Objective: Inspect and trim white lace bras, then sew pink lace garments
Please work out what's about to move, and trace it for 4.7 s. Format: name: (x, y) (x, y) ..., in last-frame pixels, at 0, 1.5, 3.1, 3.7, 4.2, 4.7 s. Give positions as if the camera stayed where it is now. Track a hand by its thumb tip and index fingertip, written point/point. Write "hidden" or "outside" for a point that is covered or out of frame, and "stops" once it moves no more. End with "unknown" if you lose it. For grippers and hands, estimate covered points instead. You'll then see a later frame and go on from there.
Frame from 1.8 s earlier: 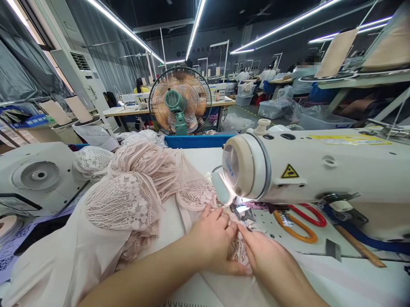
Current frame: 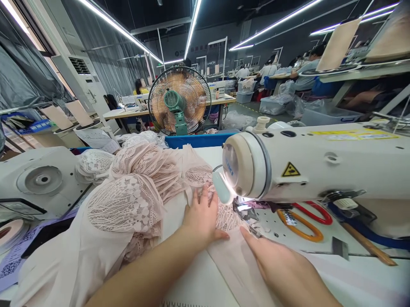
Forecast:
pale pink lace bra: (218, 211) (215, 203) (206, 179) (204, 174) (208, 176) (206, 193)
left hand: (229, 241)/(214, 192) (260, 284)/(248, 236) (231, 236)/(237, 225) (221, 215)/(227, 208) (206, 173)/(205, 171) unknown

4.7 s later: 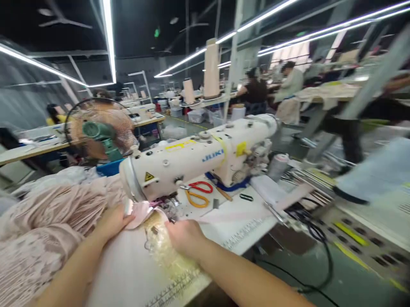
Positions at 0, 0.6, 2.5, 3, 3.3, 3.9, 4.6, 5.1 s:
pale pink lace bra: (136, 213) (133, 248) (116, 260) (117, 258) (120, 261) (118, 261) (111, 272) (114, 262)
right hand: (172, 235)/(172, 230) (140, 246)/(146, 240) (135, 230)/(137, 240) (136, 230)/(139, 235) (135, 233)/(128, 231) (134, 234)/(130, 237) (137, 237)/(135, 231) (135, 235)/(132, 235)

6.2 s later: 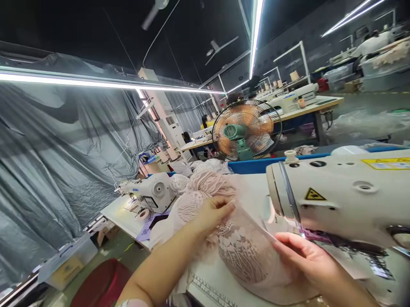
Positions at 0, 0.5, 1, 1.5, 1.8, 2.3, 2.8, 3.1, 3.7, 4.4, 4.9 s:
left hand: (240, 205)/(234, 208) (241, 218)/(238, 203) (232, 211)/(235, 211) (235, 209)/(228, 207) (236, 204)/(228, 204) (235, 204)/(229, 203) (235, 205)/(230, 205) (236, 204)/(232, 203) (236, 213)/(229, 204) (238, 208)/(231, 208) (236, 204)/(230, 205)
right hand: (274, 240)/(268, 243) (271, 246)/(269, 246) (271, 243)/(266, 240) (273, 243)/(269, 247) (272, 242)/(267, 248) (273, 246)/(273, 244) (273, 242)/(276, 249) (274, 241)/(271, 237) (273, 242)/(271, 241) (274, 244)/(274, 243) (272, 243)/(275, 240)

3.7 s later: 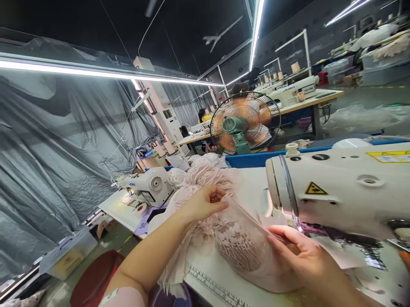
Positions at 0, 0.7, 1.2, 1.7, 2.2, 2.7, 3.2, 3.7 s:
pale pink lace bra: (247, 244) (245, 244) (245, 240) (244, 238) (240, 234) (235, 231) (237, 233) (239, 235)
left hand: (232, 207)/(225, 198) (235, 202)/(227, 202) (233, 198)/(226, 199) (233, 194)/(227, 197) (229, 186)/(226, 187) (220, 188)/(218, 192) (222, 195)/(221, 200) (226, 193)/(225, 197)

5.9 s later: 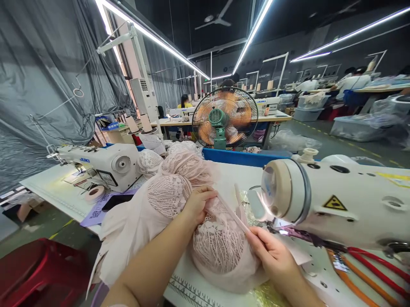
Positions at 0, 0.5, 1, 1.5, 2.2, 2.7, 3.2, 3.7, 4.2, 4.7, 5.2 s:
pale pink lace bra: (224, 246) (220, 245) (216, 240) (209, 257) (239, 300) (248, 302) (250, 283) (249, 278) (249, 282) (241, 272) (244, 282)
left hand: (220, 193)/(212, 195) (218, 190)/(212, 194) (213, 187)/(208, 191) (216, 224)/(211, 226) (191, 229)/(190, 226) (244, 252)/(245, 234) (242, 242)/(250, 247) (244, 238)/(250, 242) (226, 226)/(214, 227) (229, 231)/(216, 216) (218, 233)/(210, 206)
right hand: (247, 233)/(240, 234) (247, 237)/(242, 228) (248, 238)/(242, 244) (250, 252)/(247, 255) (261, 259)/(257, 268) (256, 252)/(248, 251) (256, 243)/(257, 249) (256, 244)/(247, 240) (259, 246)/(252, 248) (258, 244)/(250, 240) (259, 242)/(248, 230)

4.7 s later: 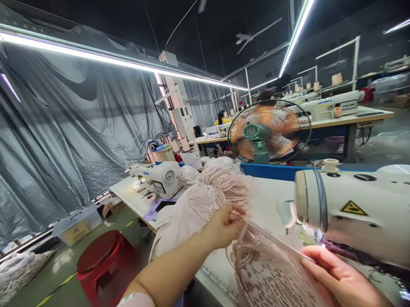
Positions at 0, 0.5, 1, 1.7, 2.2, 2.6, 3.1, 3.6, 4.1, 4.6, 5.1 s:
pale pink lace bra: (272, 273) (277, 284) (254, 226) (247, 212) (251, 224) (256, 237) (265, 261) (266, 284) (276, 288) (278, 299) (270, 295)
small gray metal plate: outside outside outside outside outside outside outside outside outside outside (311, 289)
left hand: (250, 225)/(243, 216) (245, 230)/(241, 211) (226, 195)/(232, 198) (297, 250)/(300, 240) unknown
right hand: (300, 258)/(294, 257) (296, 253)/(289, 244) (262, 272)/(264, 246) outside outside outside (303, 293)/(298, 280) outside outside outside (285, 275)/(299, 295)

